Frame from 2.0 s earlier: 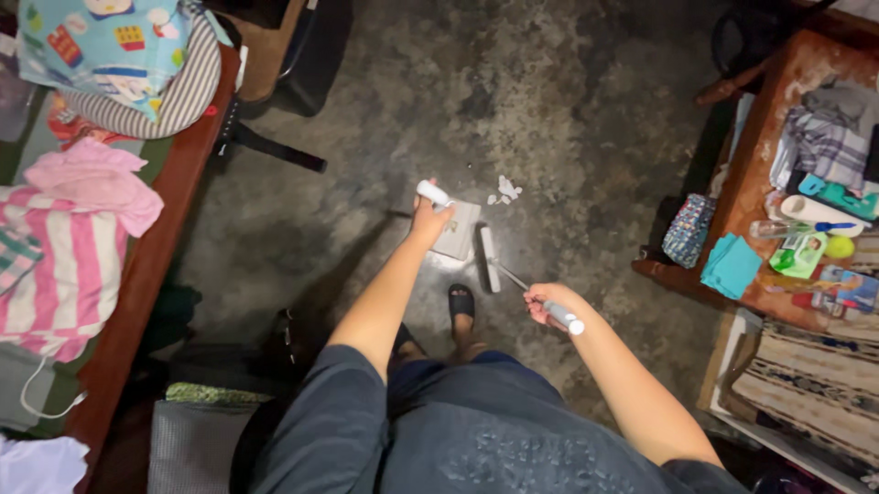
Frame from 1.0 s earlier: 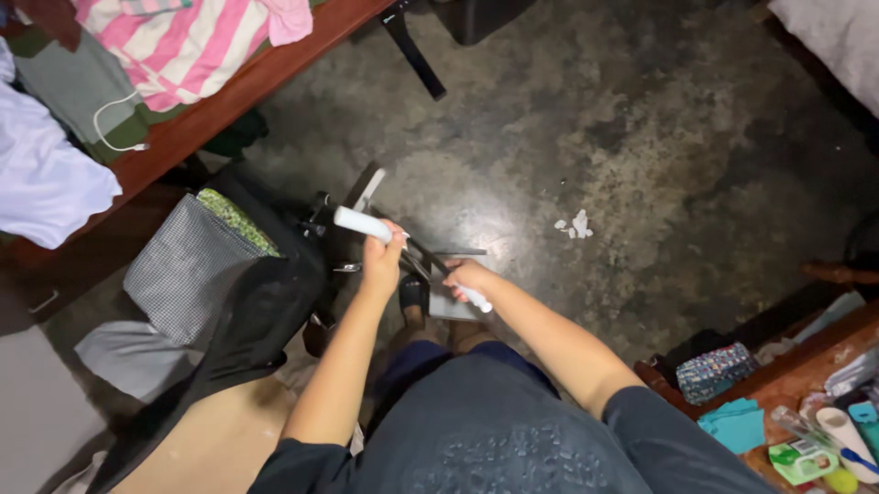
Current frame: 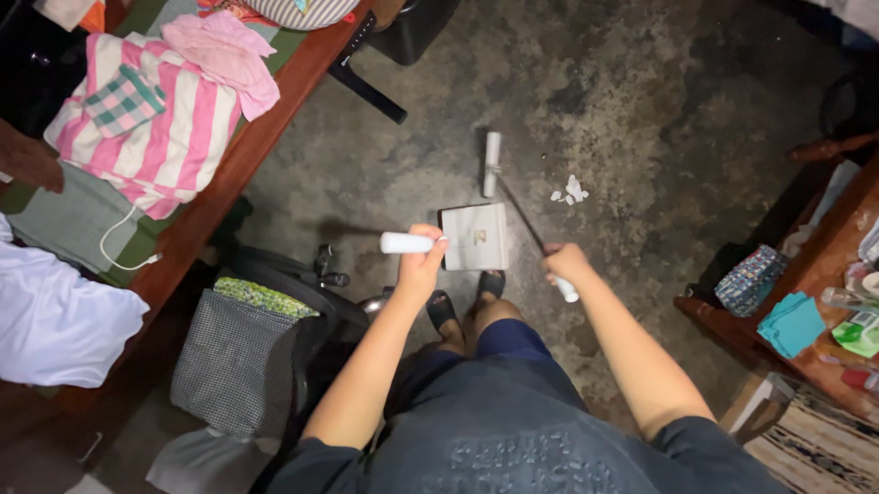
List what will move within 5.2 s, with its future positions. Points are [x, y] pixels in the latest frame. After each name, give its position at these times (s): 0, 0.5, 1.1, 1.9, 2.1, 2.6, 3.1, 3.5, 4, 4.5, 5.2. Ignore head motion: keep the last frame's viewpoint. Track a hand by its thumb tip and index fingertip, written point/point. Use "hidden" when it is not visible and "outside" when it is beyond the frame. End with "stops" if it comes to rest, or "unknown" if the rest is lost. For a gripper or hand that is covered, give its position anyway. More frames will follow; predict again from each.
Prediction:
white broom with long metal handle: [519, 215] [402, 183] [527, 138] [387, 74] [396, 66] [463, 78] [433, 58] [392, 67] [435, 75] [515, 101] [503, 94]
white long-handled dustpan: [467, 239] [445, 196] [470, 120] [423, 2] [414, 16] [430, 34] [430, 17] [413, 5] [411, 20] [440, 41] [454, 49]
left hand: [447, 243]/[440, 240] [430, 213]/[421, 211] [441, 125]/[433, 122] [384, 45]/[375, 28] [382, 51]/[374, 36] [400, 49]/[392, 38] [387, 45]/[379, 34] [370, 54]/[363, 38] [382, 56]/[374, 43] [403, 55]/[396, 45] [417, 61]/[411, 52]
right hand: [544, 266]/[543, 250] [435, 200]/[432, 197] [537, 189]/[537, 182] [390, 84]/[388, 76] [411, 83]/[405, 77] [508, 127]/[504, 127] [484, 110]/[472, 94] [399, 77]/[391, 60] [477, 124]/[466, 108] [535, 161]/[532, 165] [498, 134]/[506, 130]

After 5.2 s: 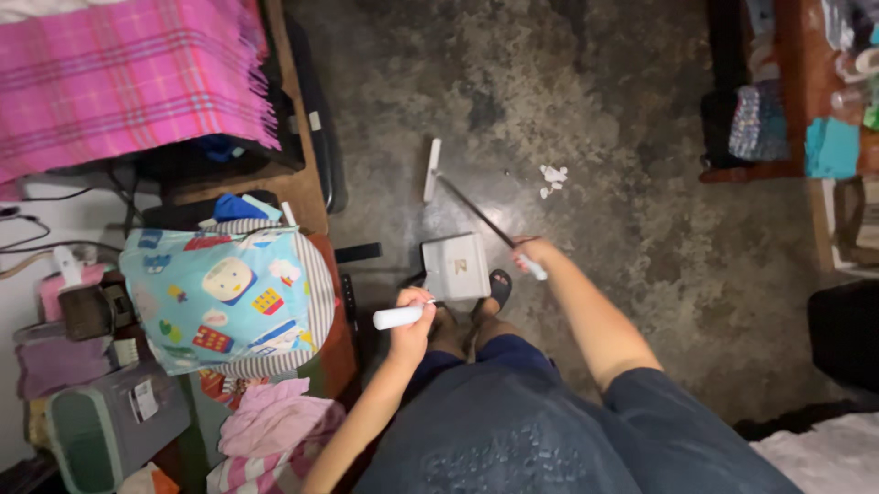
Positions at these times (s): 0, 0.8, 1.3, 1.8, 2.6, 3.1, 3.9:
white broom with long metal handle: [478, 215] [645, 226] [644, 199] [597, 248] [566, 252] [545, 238] [560, 256]
white long-handled dustpan: [450, 270] [546, 203] [563, 176] [563, 174] [548, 175] [530, 177] [525, 179]
left hand: [434, 308]/[424, 308] [530, 206]/[522, 202] [551, 194]/[544, 189] [557, 177]/[555, 167] [546, 171]/[541, 167] [525, 178]/[521, 172] [519, 173]/[518, 167]
right hand: [508, 255]/[503, 237] [668, 308]/[668, 285] [647, 242]/[645, 253] [610, 331]/[608, 301] [569, 343]/[573, 316] [552, 319]/[555, 291] [574, 344]/[580, 314]

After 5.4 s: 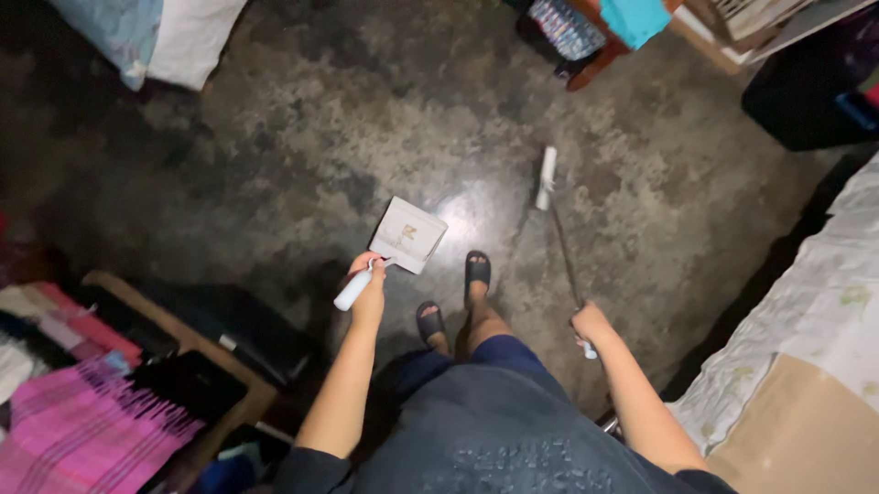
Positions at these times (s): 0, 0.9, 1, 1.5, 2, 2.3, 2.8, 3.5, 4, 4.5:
white broom with long metal handle: [564, 251] [407, 168] [393, 162] [459, 157] [574, 178] [516, 108] [444, 105] [521, 61] [401, 47] outside
white long-handled dustpan: [405, 237] [398, 174] [381, 170] [378, 149] [434, 91] [451, 58] [458, 50] outside outside outside
left hand: [382, 262]/[381, 258] [387, 220]/[381, 214] [377, 211]/[372, 203] [378, 148]/[378, 143] [417, 112]/[386, 83] [447, 85]/[429, 69] [462, 81]/[444, 74] [420, 15]/[406, 10] outside outside
right hand: [570, 316]/[571, 295] [422, 218]/[420, 211] [409, 213]/[407, 210] [477, 228]/[478, 202] [545, 207]/[546, 216] [505, 164]/[521, 152] [485, 147]/[472, 135] [517, 117]/[532, 94] [444, 102]/[437, 82] [466, 65]/[485, 43]

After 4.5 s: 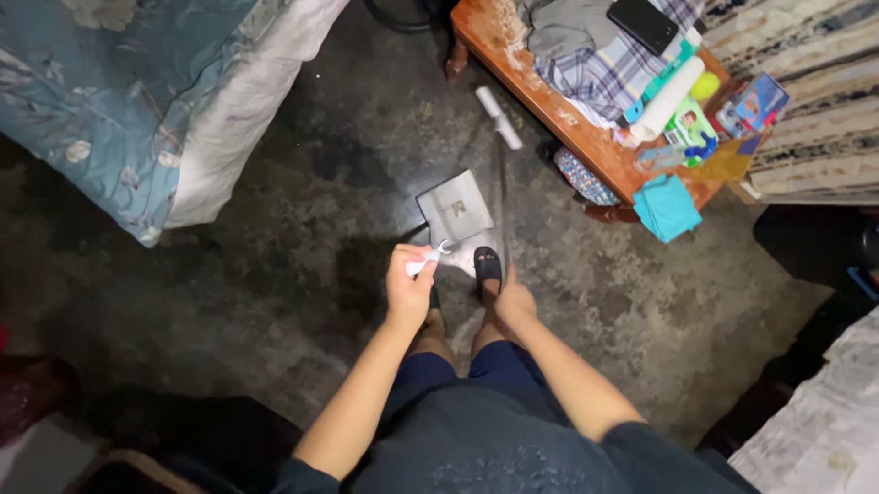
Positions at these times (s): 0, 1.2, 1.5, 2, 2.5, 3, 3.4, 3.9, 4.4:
white broom with long metal handle: [504, 203] [487, 202] [445, 231] [427, 235] [397, 254] [441, 64] [409, 94] [367, 38] [362, 182]
white long-handled dustpan: [453, 214] [445, 201] [418, 254] [351, 334] [325, 320] [337, 152] [339, 87] [320, 120] [311, 211]
left hand: [433, 262]/[421, 261] [462, 254]/[450, 246] [428, 294]/[430, 283] [330, 381]/[328, 372] [303, 349]/[302, 339] [337, 207]/[330, 201] [346, 139]/[337, 134] [337, 191]/[329, 187] [325, 272]/[315, 270]
right hand: [496, 289]/[516, 263] [484, 284]/[512, 251] [496, 286]/[491, 256] [469, 296]/[457, 261] [468, 301]/[448, 266] [496, 120]/[479, 91] [488, 116]/[461, 99] [412, 70]/[390, 47] [437, 168]/[405, 162]

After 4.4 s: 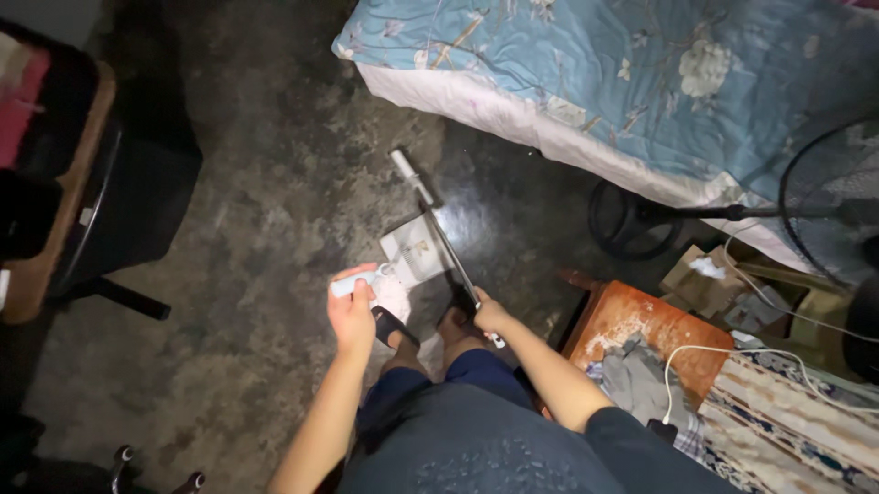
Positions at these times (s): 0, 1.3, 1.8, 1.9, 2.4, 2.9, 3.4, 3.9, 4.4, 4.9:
white broom with long metal handle: [449, 250] [304, 236] [303, 328] [313, 329] [348, 208] [310, 339] [234, 383] [230, 280] [142, 349] [188, 215]
white long-handled dustpan: [413, 254] [216, 338] [280, 347] [294, 344] [305, 356] [281, 392] [197, 465] [97, 480] [84, 421] [70, 316]
left hand: [362, 283]/[362, 273] [172, 395]/[165, 389] [231, 409]/[238, 401] [247, 411]/[254, 401] [282, 421]/[286, 412] [260, 470]/[265, 458] outside outside [78, 489]/[80, 485] [40, 380]/[43, 377]
right hand: [480, 317]/[477, 283] [328, 301]/[330, 265] [361, 331]/[348, 314] [375, 322]/[361, 312] [386, 226]/[379, 208] [360, 328]/[347, 315] [275, 366]/[271, 356] [263, 292]/[265, 277] [189, 339]/[192, 327] [231, 208]/[237, 201]

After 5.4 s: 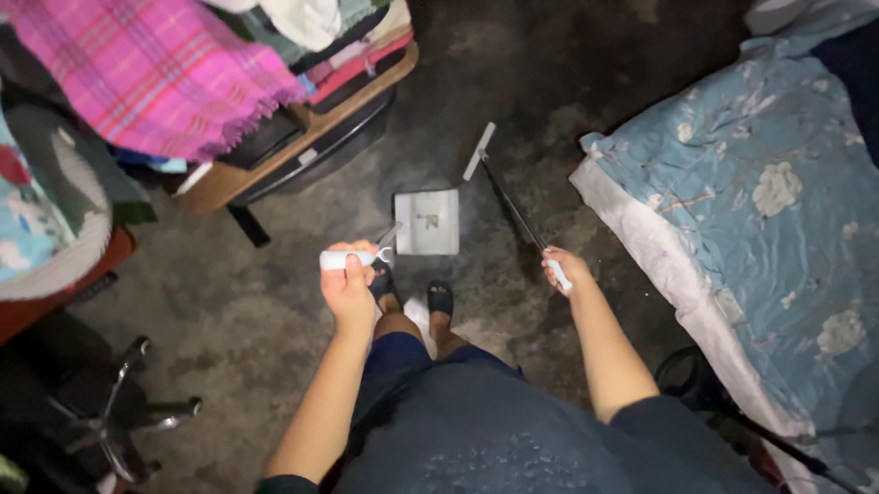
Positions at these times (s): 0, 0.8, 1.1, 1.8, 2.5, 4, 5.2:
white broom with long metal handle: [515, 211] [446, 121] [490, 195] [554, 133] [533, 249] [485, 235] [427, 223]
white long-handled dustpan: [420, 226] [428, 117] [431, 93] [458, 86] [483, 119] [425, 110] [399, 130]
left hand: [351, 255]/[351, 249] [373, 105]/[380, 108] [391, 67]/[397, 69] [419, 92]/[422, 86] [455, 101]/[452, 80] [408, 124]/[407, 117] [385, 130]/[394, 122]
right hand: [543, 250]/[542, 242] [457, 177]/[459, 174] [478, 247]/[481, 248] [535, 199]/[540, 198] [530, 343]/[535, 312] [459, 302]/[470, 280] [405, 303]/[426, 277]

